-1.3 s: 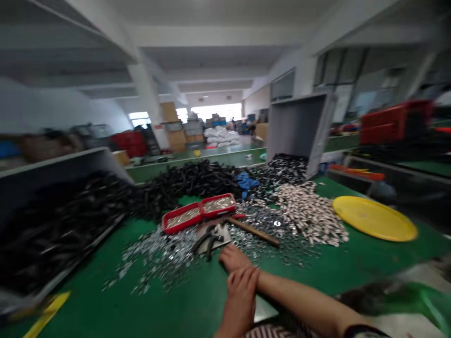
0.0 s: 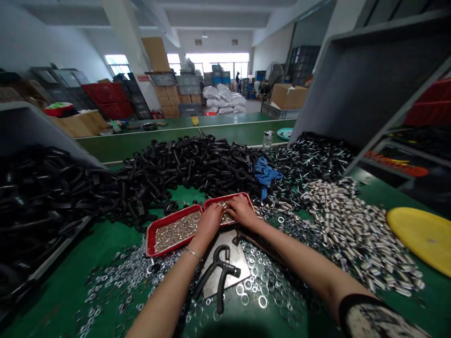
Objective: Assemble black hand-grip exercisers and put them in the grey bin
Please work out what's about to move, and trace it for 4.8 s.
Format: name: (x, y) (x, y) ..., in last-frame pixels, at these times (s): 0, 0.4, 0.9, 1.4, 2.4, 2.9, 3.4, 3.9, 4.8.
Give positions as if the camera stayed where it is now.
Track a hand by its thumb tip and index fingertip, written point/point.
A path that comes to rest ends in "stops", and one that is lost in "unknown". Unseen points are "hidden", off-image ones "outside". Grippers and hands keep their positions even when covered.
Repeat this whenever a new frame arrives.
black hand-grip exerciser: (220, 270) (220, 270) (220, 270) (222, 270) (224, 267) (225, 265) (226, 257) (225, 256) (219, 258)
wooden-handled hammer: (261, 247) (261, 247) (261, 247) (258, 248) (249, 252) (272, 242) (301, 234) (288, 244) (288, 244)
red-handled screwdriver: (260, 229) (260, 229) (260, 229) (260, 229) (260, 229) (260, 229) (260, 229) (255, 217) (227, 243)
left hand: (222, 211)/(223, 211) (210, 208)/(214, 204) (202, 247)/(202, 245) (217, 259)/(216, 262) (225, 276)/(216, 256) (225, 271)/(214, 250) (219, 268)/(214, 251) (221, 267)/(215, 255) (223, 269)/(215, 253)
right hand: (226, 208)/(227, 209) (234, 210)/(229, 211) (226, 243)/(228, 244) (224, 245)/(226, 249) (247, 257)/(254, 260) (269, 243)/(270, 246) (272, 230)/(269, 222) (248, 225)/(251, 223) (217, 246)/(221, 243)

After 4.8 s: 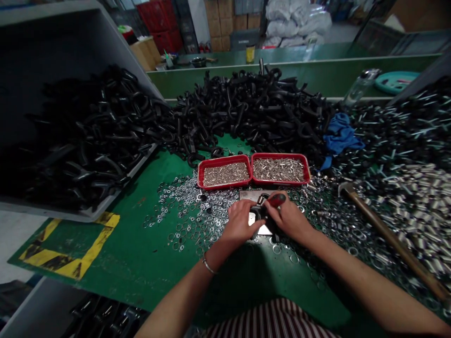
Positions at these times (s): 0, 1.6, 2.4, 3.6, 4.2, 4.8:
red-handled screwdriver: (276, 201) (315, 198) (320, 200) stops
left hand: (264, 221)/(258, 205) (261, 215)/(259, 198) (254, 200)/(255, 202) (261, 204)/(257, 205) (218, 173)/(219, 175) (220, 174)/(222, 175)
right hand: (267, 200)/(270, 198) (316, 190)/(323, 189) (267, 179)/(263, 178) (235, 172)/(235, 174) (234, 174)/(235, 173) (235, 168)/(232, 169)

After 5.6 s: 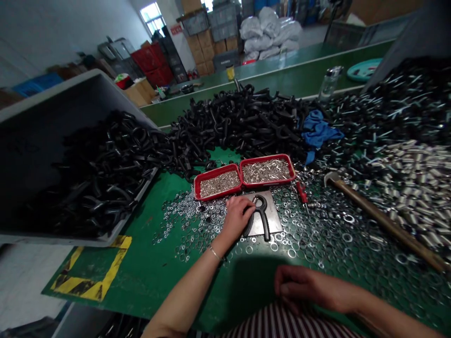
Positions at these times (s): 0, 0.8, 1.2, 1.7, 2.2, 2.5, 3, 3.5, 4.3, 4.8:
wooden-handled hammer: (377, 215) (377, 215) (377, 215) (377, 215) (377, 215) (356, 215) (369, 184) (278, 222) (295, 226) (306, 223)
left hand: (256, 208)/(254, 208) (253, 210)/(250, 211) (253, 210)/(251, 210) (247, 212)/(252, 207) (245, 216)/(249, 210) (230, 199)/(233, 195) (221, 181)/(220, 181) (221, 179)/(223, 178) (251, 196)/(253, 197) (253, 195)/(253, 196)
right hand: (280, 292)/(281, 299) (278, 232)/(282, 235) (262, 208)/(263, 211) (256, 208)/(255, 210) (257, 212)/(253, 214) (320, 200)/(314, 194) (356, 188)/(362, 185) (289, 217)/(287, 230) (294, 213)/(287, 225) (295, 217)/(294, 226)

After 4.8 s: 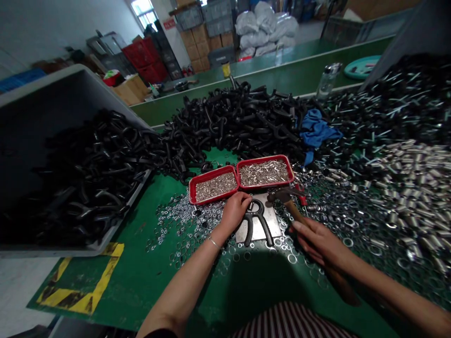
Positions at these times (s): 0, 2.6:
black hand-grip exerciser: (256, 217) (147, 271)
wooden-handled hammer: (307, 233) (324, 233)
left hand: (251, 198)/(251, 199) (185, 232)/(189, 231)
right hand: (295, 223)/(293, 232) (331, 247)/(320, 237)

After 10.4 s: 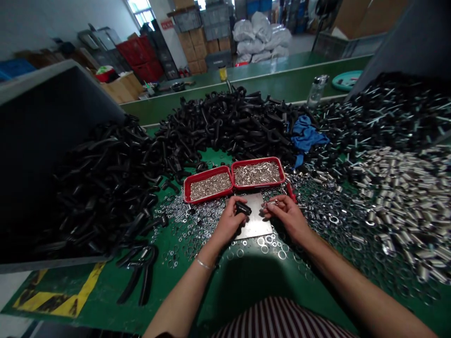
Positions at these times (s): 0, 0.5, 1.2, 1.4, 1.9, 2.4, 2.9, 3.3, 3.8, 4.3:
black plastic grip handle: (242, 208) (254, 215) (229, 225) (239, 216) (246, 217) (225, 211) (242, 217) (245, 221) (238, 225) (235, 212)
small steel spring: (272, 204) (259, 202) (222, 203) (232, 204) (239, 207) (211, 198) (228, 198) (233, 199) (229, 199) (226, 198)
black-knobbed adjusting screw: hidden hidden hidden hidden hidden hidden (344, 170) (261, 211) (250, 212) (241, 208)
left hand: (245, 215)/(245, 202) (258, 220)/(254, 207) (234, 204)/(234, 206) (240, 202)/(244, 205) (243, 207)/(245, 208) (223, 196)/(227, 199) (237, 194)/(238, 200) (241, 198)/(245, 203) (237, 199)/(242, 203) (234, 199)/(234, 205)
right hand: (269, 203)/(272, 201) (255, 203)/(256, 202) (262, 248)/(262, 250) (258, 211)/(257, 207) (250, 219)/(251, 214) (314, 186)/(312, 185) (344, 173)/(347, 179) (262, 213)/(260, 214) (256, 218)/(248, 212) (243, 209)/(245, 208)

